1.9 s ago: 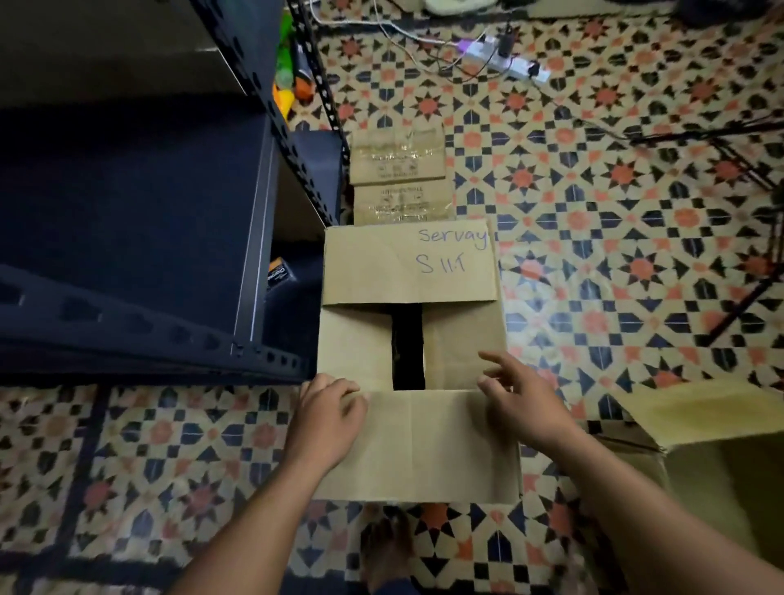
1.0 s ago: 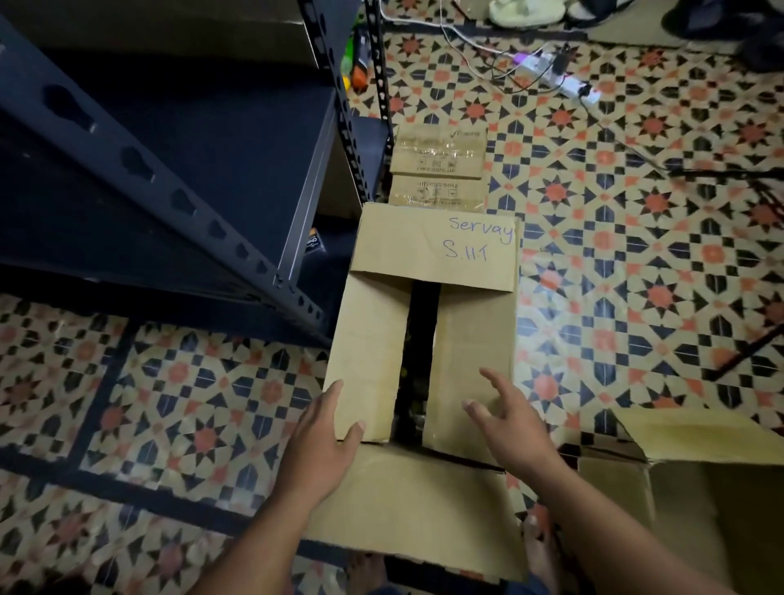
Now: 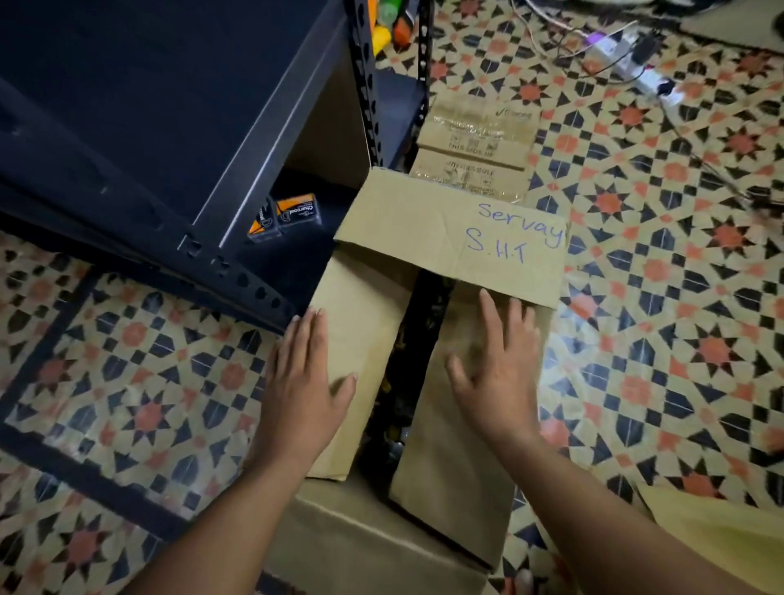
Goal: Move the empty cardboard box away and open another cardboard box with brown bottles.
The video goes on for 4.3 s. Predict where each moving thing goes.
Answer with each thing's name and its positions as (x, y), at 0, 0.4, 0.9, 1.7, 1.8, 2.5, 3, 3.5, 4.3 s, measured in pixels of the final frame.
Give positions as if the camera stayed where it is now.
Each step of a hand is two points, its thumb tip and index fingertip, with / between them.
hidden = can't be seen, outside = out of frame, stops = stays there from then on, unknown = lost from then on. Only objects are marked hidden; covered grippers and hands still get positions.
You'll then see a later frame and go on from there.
large cardboard box of bottles: (419, 374) (417, 354) (422, 348) (410, 361) (406, 368) (410, 376) (409, 378) (417, 385) (408, 393)
left hand: (353, 373)/(314, 310) (364, 348)/(323, 282) (376, 307)/(342, 238) (355, 443)/(350, 354) (351, 460)/(338, 362) (353, 390)/(353, 331) (371, 405)/(393, 354) (411, 416)/(436, 382) (299, 339)/(272, 247)
right hand: (451, 349)/(490, 291) (480, 260)/(536, 190) (527, 210)/(600, 139) (428, 447)/(466, 388) (411, 488)/(456, 424) (396, 401)/(403, 374) (434, 413)/(444, 383) (483, 431)/(504, 390) (522, 420)/(633, 355)

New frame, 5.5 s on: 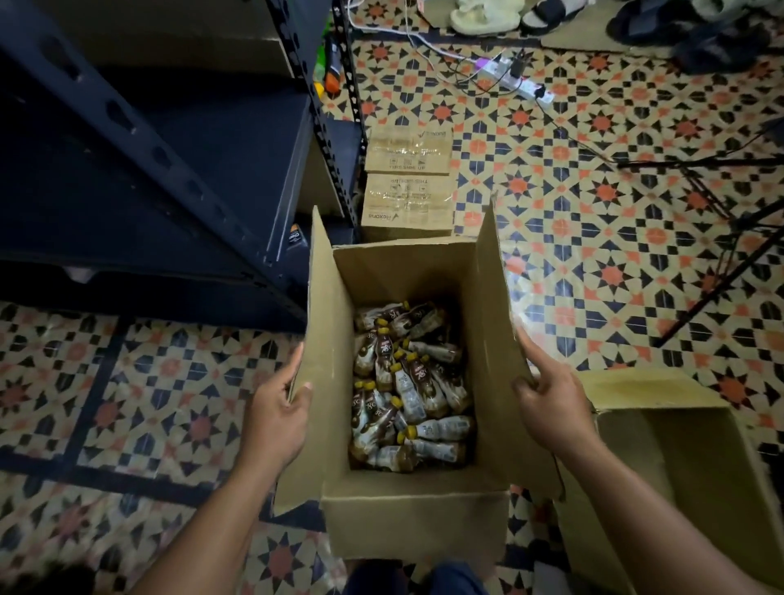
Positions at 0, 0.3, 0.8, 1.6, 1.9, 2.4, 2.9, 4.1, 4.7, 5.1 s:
large cardboard box of bottles: (413, 374) (407, 462) outside outside outside outside outside outside (46, 438) (30, 444)
left hand: (309, 385)/(299, 339) (284, 483)/(272, 428) outside outside outside outside outside outside (4, 495)/outside outside
right hand: (520, 381)/(513, 320) (544, 480)/(534, 407) outside (111, 557)/(46, 497) (20, 490)/outside outside outside outside (47, 390)/(32, 343) (23, 387)/(56, 343)

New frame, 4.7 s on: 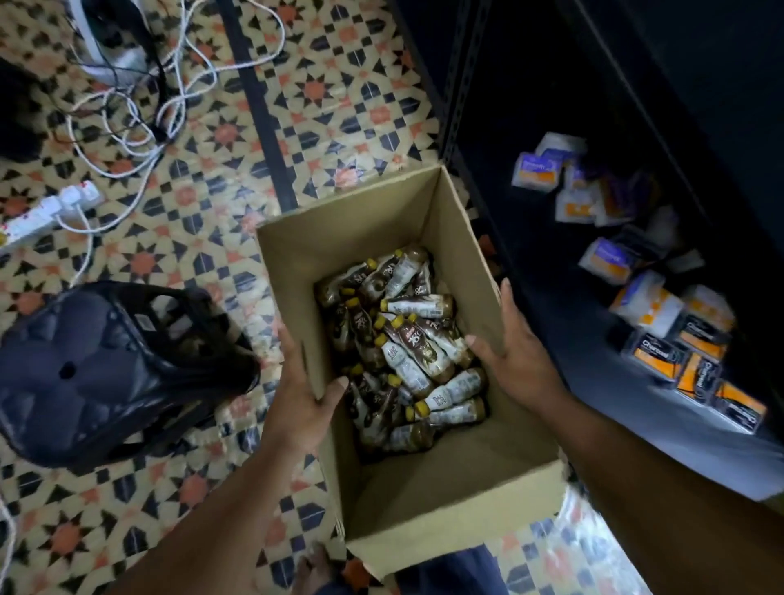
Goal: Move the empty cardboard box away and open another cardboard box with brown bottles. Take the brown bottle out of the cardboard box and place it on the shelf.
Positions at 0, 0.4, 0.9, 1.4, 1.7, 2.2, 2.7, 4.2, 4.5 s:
large cardboard box of bottles: (402, 350) (393, 346) (401, 346) (400, 351) (403, 349) (395, 338) (385, 343) stops
brown bottle with yellow cap: hidden hidden hidden hidden hidden hidden hidden (435, 312) (453, 283)
brown bottle with yellow cap: hidden hidden hidden hidden hidden hidden hidden (447, 367) (464, 346)
left hand: (343, 375)/(275, 325) (312, 320)/(271, 252) (314, 259)/(314, 185) (329, 282)/(326, 193) (357, 251)/(359, 183) (405, 239)/(445, 192) (403, 284)/(429, 275) (425, 324)/(450, 305) (443, 298)/(463, 274)
right hand: (467, 335)/(507, 276) (480, 338)/(524, 305) (488, 363)/(553, 368) (479, 412)/(556, 434) (491, 402)/(565, 432) (486, 366)/(550, 376) (452, 382)/(499, 384) (433, 367)/(461, 373) (449, 342)/(482, 356)

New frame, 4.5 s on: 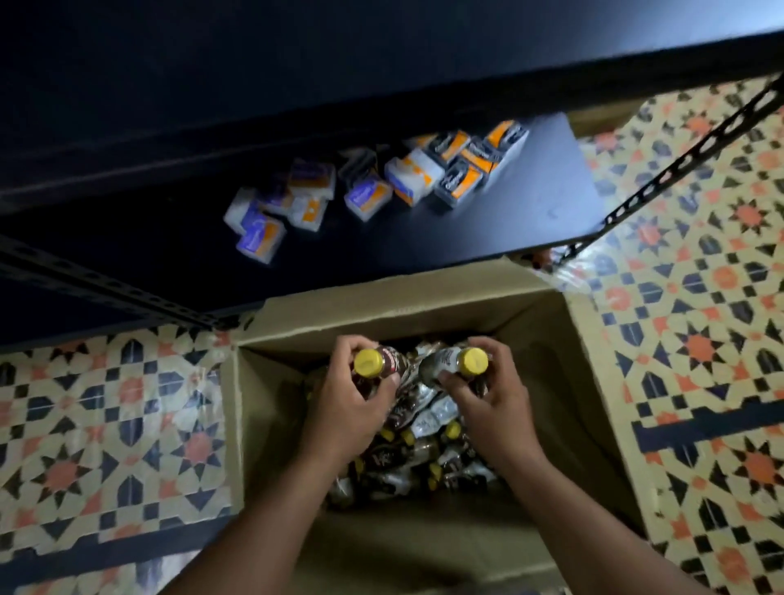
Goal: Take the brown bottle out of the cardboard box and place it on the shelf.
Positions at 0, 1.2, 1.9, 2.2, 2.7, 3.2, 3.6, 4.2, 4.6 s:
brown bottle with yellow cap: (382, 364) outside outside outside outside outside outside outside outside
brown bottle with yellow cap: (451, 363) outside outside outside outside outside outside outside outside

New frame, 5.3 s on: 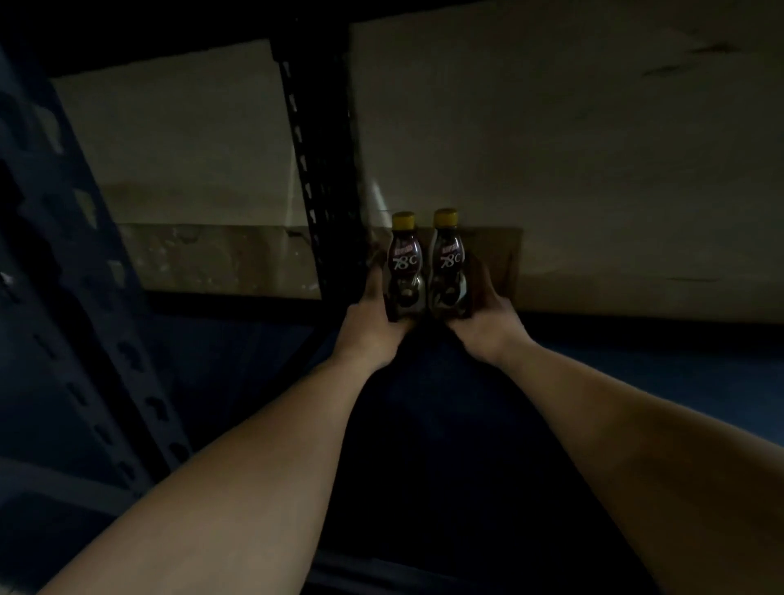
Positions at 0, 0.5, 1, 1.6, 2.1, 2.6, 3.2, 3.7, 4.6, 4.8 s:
brown bottle with yellow cap: (448, 265) (444, 258) (440, 259) (438, 258) (431, 259) stops
left hand: (420, 312)/(386, 255) (414, 301)/(386, 242) (409, 299)/(387, 237) (412, 299)/(382, 243) (432, 384)/(409, 350) outside outside outside outside outside
right hand: (435, 308)/(463, 253) (433, 303)/(464, 235) (433, 301)/(459, 237) (427, 302)/(454, 244) (498, 375)/(506, 357) outside unknown

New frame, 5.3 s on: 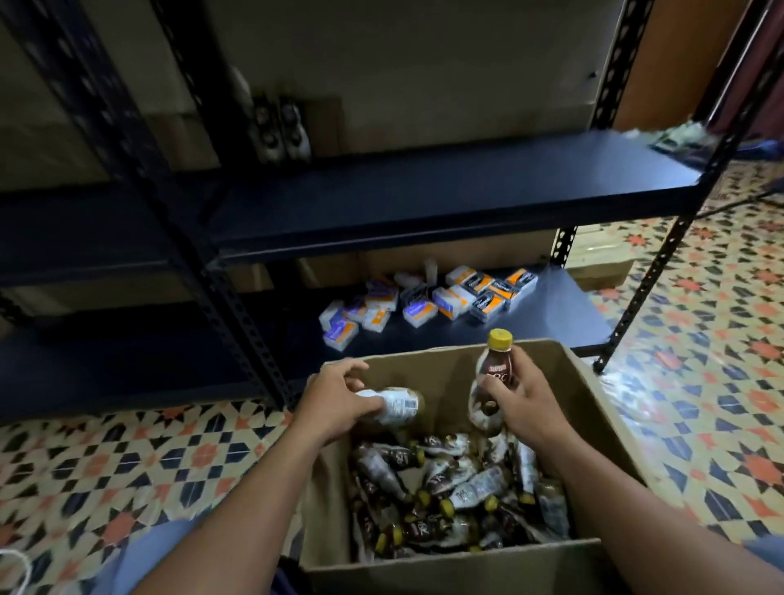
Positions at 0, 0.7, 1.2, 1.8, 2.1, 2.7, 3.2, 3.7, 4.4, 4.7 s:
brown bottle with yellow cap: (387, 406) (328, 244) (309, 135) (315, 153) (317, 153) (329, 150) (328, 151) (328, 149) stops
brown bottle with yellow cap: (491, 383) (430, 242) (378, 138) (364, 150) stops
left hand: (384, 405)/(371, 371) (348, 222)/(311, 164) (328, 119)/(300, 70) (332, 162)/(290, 119) (337, 180)/(306, 128) (344, 183)/(314, 122) (342, 186)/(301, 123) (346, 183)/(305, 124) (350, 183)/(311, 128) (349, 180)/(307, 117)
right hand: (479, 380)/(482, 363) (428, 231)/(453, 152) (375, 126)/(384, 55) (362, 169)/(374, 112) (358, 182)/(375, 112) (358, 183)/(374, 111) (360, 184)/(375, 112) (361, 184)/(377, 113) stops

